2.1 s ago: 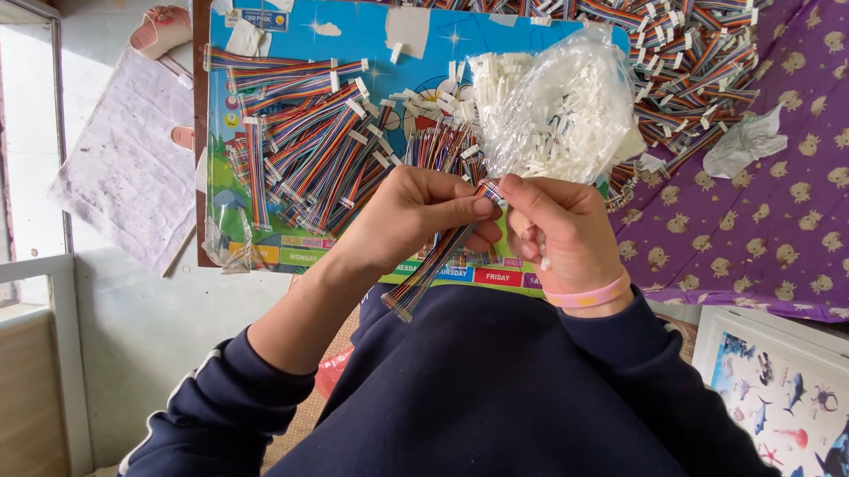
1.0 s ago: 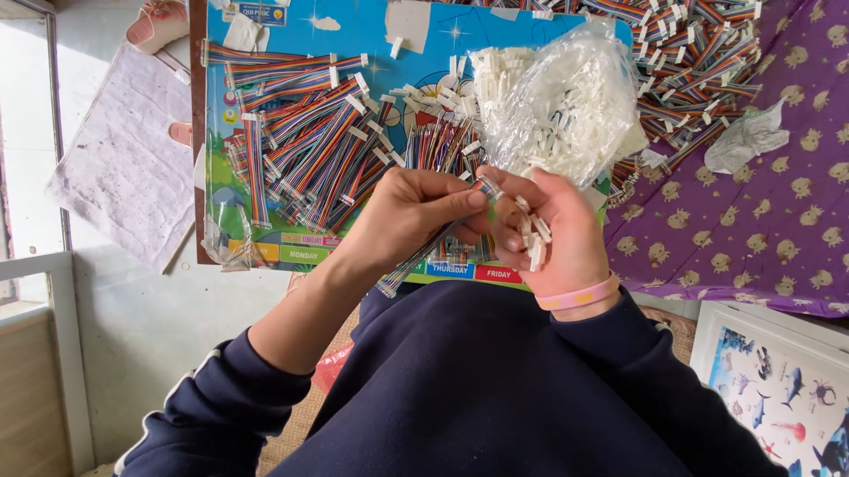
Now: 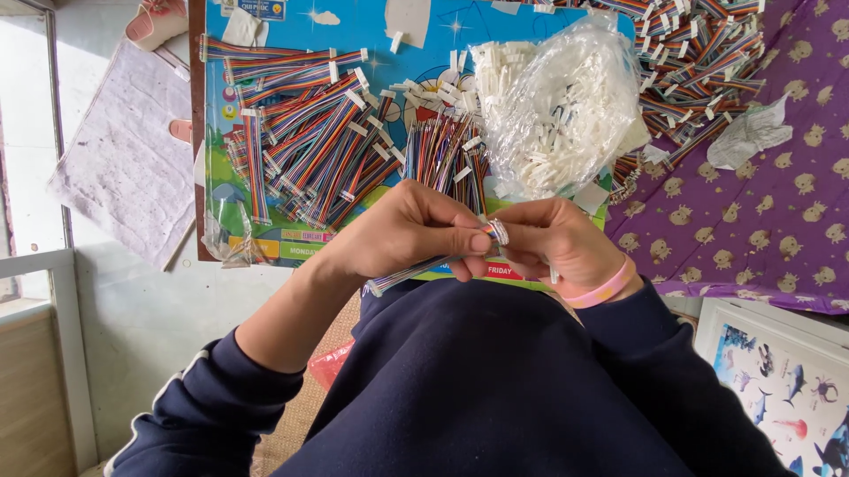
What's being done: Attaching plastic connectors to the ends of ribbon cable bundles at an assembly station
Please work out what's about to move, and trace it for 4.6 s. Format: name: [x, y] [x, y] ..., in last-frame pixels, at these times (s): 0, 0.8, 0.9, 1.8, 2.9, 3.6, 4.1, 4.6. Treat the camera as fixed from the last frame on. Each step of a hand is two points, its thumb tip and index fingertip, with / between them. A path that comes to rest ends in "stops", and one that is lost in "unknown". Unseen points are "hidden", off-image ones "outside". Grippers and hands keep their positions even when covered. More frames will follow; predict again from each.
rainbow ribbon cable: [431, 262] [414, 251] [415, 252] [410, 252] [420, 224] [291, 147] stops
rainbow ribbon cable: hidden hidden hidden hidden hidden hidden [453, 172] [433, 182]
handful of white plastic connectors: [550, 269] [569, 265] [568, 267] [535, 234] [522, 264] [531, 228] [518, 266] [522, 260]
left hand: [488, 250]/[488, 256] [479, 252]/[480, 254] [481, 254]/[482, 256] [472, 238]/[468, 252] [464, 216]/[455, 237] [428, 228]/[401, 230] [455, 224]/[452, 205] [411, 100]/[433, 104]
right hand: [493, 231]/[480, 225] [504, 236]/[490, 220] [507, 232]/[492, 219] [485, 229]/[487, 221] [478, 209]/[478, 203] [507, 172]/[493, 185] [461, 228]/[456, 233] [456, 261]/[455, 262]

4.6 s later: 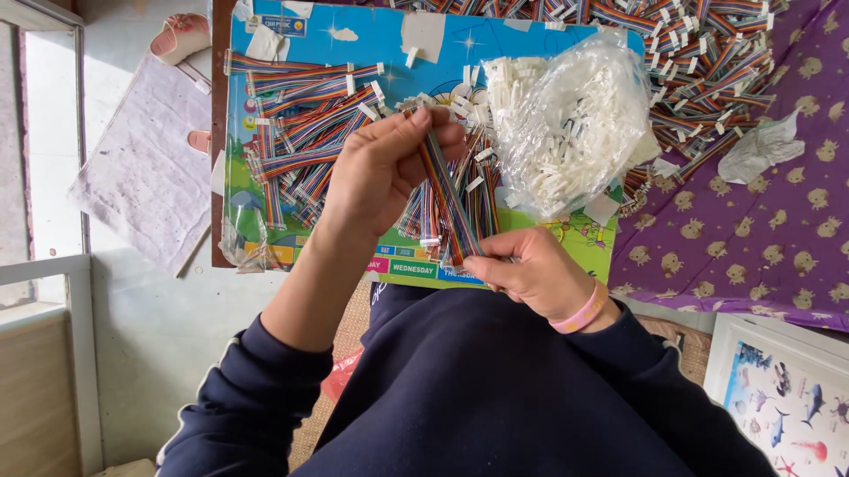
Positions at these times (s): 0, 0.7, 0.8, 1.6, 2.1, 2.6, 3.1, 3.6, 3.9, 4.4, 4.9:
rainbow ribbon cable: [446, 189] [442, 253] [444, 252] [444, 260] [432, 255] [435, 260] [416, 258] stops
handful of white plastic connectors: [533, 268] [540, 258] [543, 259] [535, 244] [541, 250] [539, 269] [558, 268] stops
left hand: [426, 111]/[447, 114] [500, 212]/[501, 230] [500, 212]/[502, 229] [499, 224]/[499, 237] [484, 229]/[485, 238] [488, 244]/[491, 252] [476, 260]/[479, 260] stops
right hand: [467, 268]/[466, 269] [506, 184]/[501, 211] [510, 188]/[508, 214] [509, 211]/[493, 194] [505, 214]/[493, 206] [498, 231]/[480, 217] [505, 245]/[490, 220] [504, 248]/[491, 224] [503, 249]/[489, 228] [499, 246]/[490, 228] [501, 247]/[494, 234]

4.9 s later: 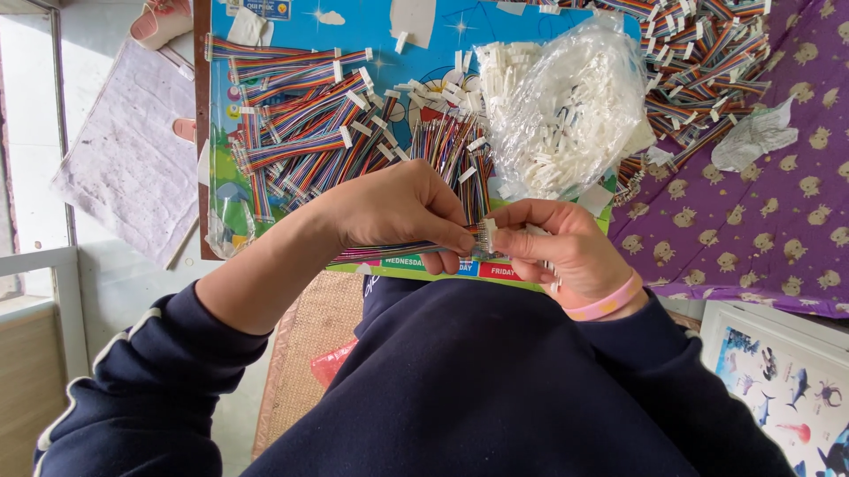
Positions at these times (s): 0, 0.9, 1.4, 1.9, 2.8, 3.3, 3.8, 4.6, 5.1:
rainbow ribbon cable: [405, 248] [412, 254] [408, 260] [402, 253] [297, 133] [271, 122] stops
rainbow ribbon cable: hidden hidden hidden hidden hidden hidden [441, 185] [453, 158] [458, 162]
handful of white plastic connectors: [549, 269] [541, 237] [531, 239] [528, 239] [541, 226] [531, 240] [505, 248] hidden hidden
left hand: [469, 249]/[473, 252] [473, 251]/[479, 253] [475, 245]/[471, 259] [466, 246]/[460, 270] [392, 152]/[379, 149] [418, 214]/[409, 214] [420, 217]/[416, 211] [480, 219]/[487, 209] [485, 200]/[483, 223]
right hand: [494, 241]/[487, 228] [492, 244]/[489, 229] [484, 240]/[484, 230] [477, 243]/[480, 232] [524, 169]/[504, 189] [500, 196]/[486, 205] [471, 215]/[462, 226] [471, 231]/[468, 233] [471, 247]/[479, 250]

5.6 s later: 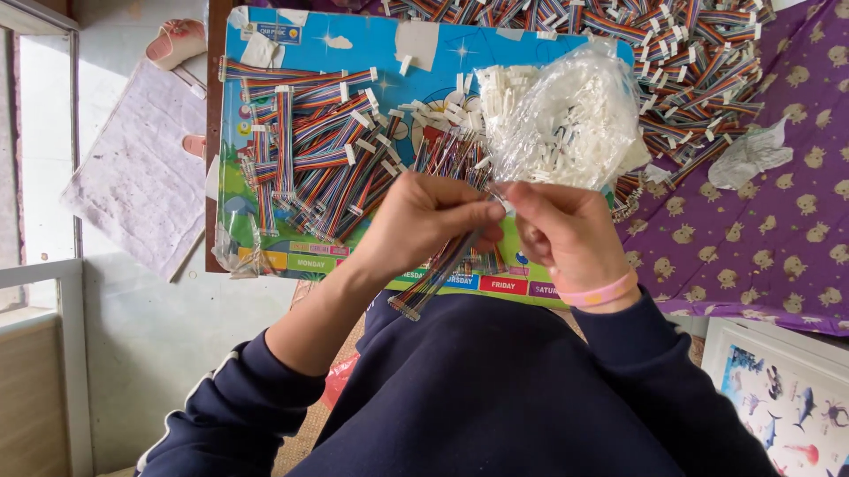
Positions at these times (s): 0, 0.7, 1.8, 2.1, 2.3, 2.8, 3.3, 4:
rainbow ribbon cable: [448, 258] [415, 265] [417, 273] [412, 276] [394, 280] [390, 271] [392, 265] [417, 243]
handful of white plastic connectors: hidden [516, 258] [529, 273] [542, 278] [548, 280] [546, 284] [525, 241] [531, 235]
left hand: [500, 208]/[498, 225] [477, 219]/[479, 231] [477, 245]/[478, 259] [475, 254]/[477, 259] [464, 276]/[468, 277] [460, 271]/[463, 272] [465, 260]/[461, 267] [477, 234]/[471, 258]
right hand: [503, 193]/[496, 211] [485, 189]/[486, 212] [484, 240]/[468, 217] [490, 260]/[473, 236] [494, 253]/[479, 237] [491, 254]/[476, 240] [479, 249]/[474, 235] [487, 236]/[488, 225]

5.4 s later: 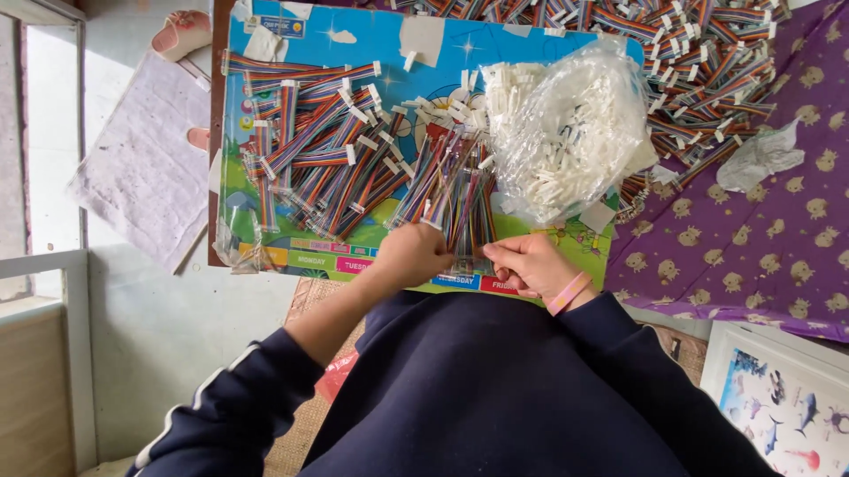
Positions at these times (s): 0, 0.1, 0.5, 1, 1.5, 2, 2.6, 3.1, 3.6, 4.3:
rainbow ribbon cable: [460, 212] [466, 206] [467, 159] [444, 161] [440, 158] [435, 192] [429, 261] [422, 262] [424, 276] [417, 281]
handful of white plastic connectors: hidden hidden hidden hidden hidden hidden [526, 245] [515, 247] [521, 267] hidden
left hand: [458, 259]/[440, 263] [461, 247]/[449, 253] [503, 242]/[506, 261] [477, 177]/[478, 206] [473, 223]/[460, 255] [409, 109]/[433, 108] [488, 221]/[489, 236] [468, 220]/[474, 233] [486, 250]/[489, 259] [466, 256]/[470, 265]
right hand: [487, 248]/[482, 256] [479, 258]/[469, 264] [487, 247]/[486, 258] [481, 252]/[489, 264] [486, 251]/[494, 268] [465, 272]/[468, 287] [497, 191]/[485, 204] [506, 225]/[480, 204] [485, 243]/[472, 226] [480, 253]/[468, 238]

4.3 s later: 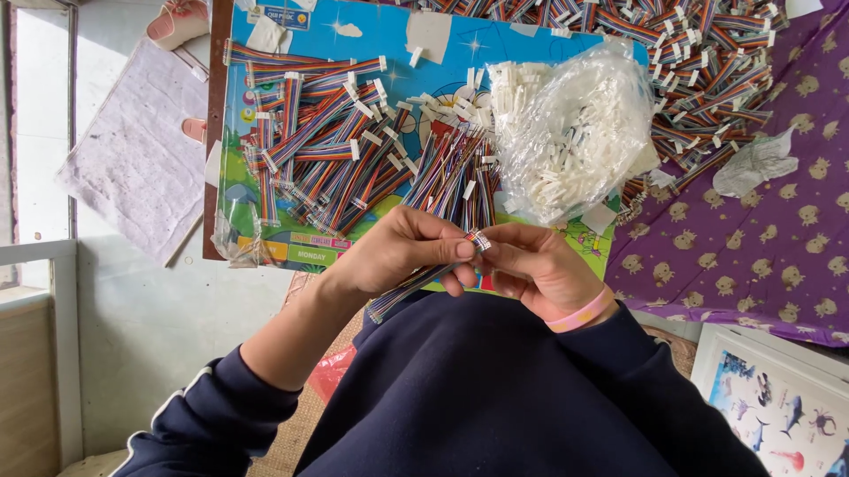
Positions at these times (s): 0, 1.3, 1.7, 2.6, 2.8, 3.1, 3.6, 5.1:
rainbow ribbon cable: [423, 277] [403, 265] [405, 267] [407, 266] [408, 268] [411, 266] [413, 260] [404, 255]
left hand: [475, 253]/[478, 262] [467, 267]/[467, 273] [467, 269]/[468, 276] [469, 270]/[471, 275] [473, 268]/[474, 276] [478, 265]/[476, 274] [480, 262]/[469, 278] [461, 243]/[457, 261]
right hand: [486, 251]/[474, 236] [493, 257]/[482, 236] [489, 261]/[481, 241] [489, 258]/[481, 243] [494, 258]/[485, 246] [492, 259]/[492, 247] [480, 256]/[484, 248] [475, 244]/[480, 231]

